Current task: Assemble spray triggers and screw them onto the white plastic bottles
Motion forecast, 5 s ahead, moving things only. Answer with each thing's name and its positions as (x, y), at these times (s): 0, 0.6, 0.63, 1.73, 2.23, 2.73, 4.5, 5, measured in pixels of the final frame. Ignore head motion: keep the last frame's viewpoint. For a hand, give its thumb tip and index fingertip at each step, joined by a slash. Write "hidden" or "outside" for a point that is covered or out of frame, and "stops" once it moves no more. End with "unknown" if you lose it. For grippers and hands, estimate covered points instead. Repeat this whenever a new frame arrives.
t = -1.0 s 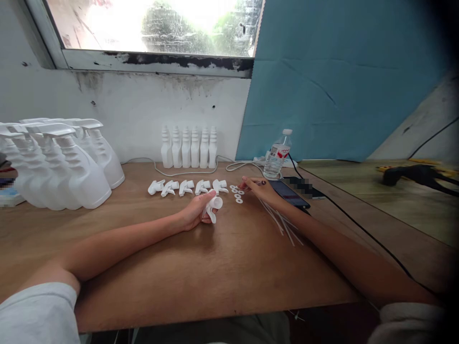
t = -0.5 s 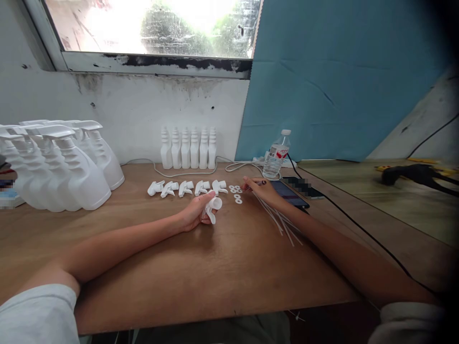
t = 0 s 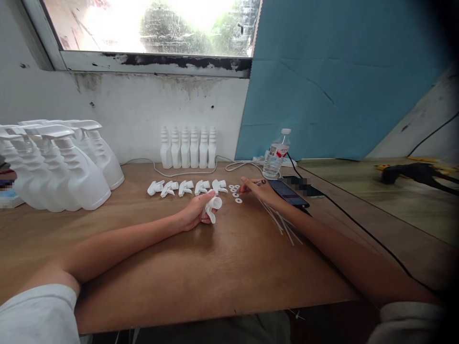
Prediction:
white spray trigger head: (213, 206) (166, 195) (161, 192) (142, 187) (141, 187) (140, 186) (135, 182) (137, 187)
left hand: (216, 191)/(214, 208) (161, 185)/(171, 187) (154, 183)/(165, 184) (140, 187)/(145, 183) (140, 183)/(142, 180) (138, 196)/(142, 180) (130, 183)/(129, 179) (135, 179)/(133, 179)
right hand: (242, 177)/(243, 191) (245, 176)/(246, 192) (245, 175)/(246, 191) (252, 171)/(253, 189) (248, 178)/(250, 194) (259, 185)/(257, 190) (247, 203)/(248, 209) (242, 208)/(244, 213)

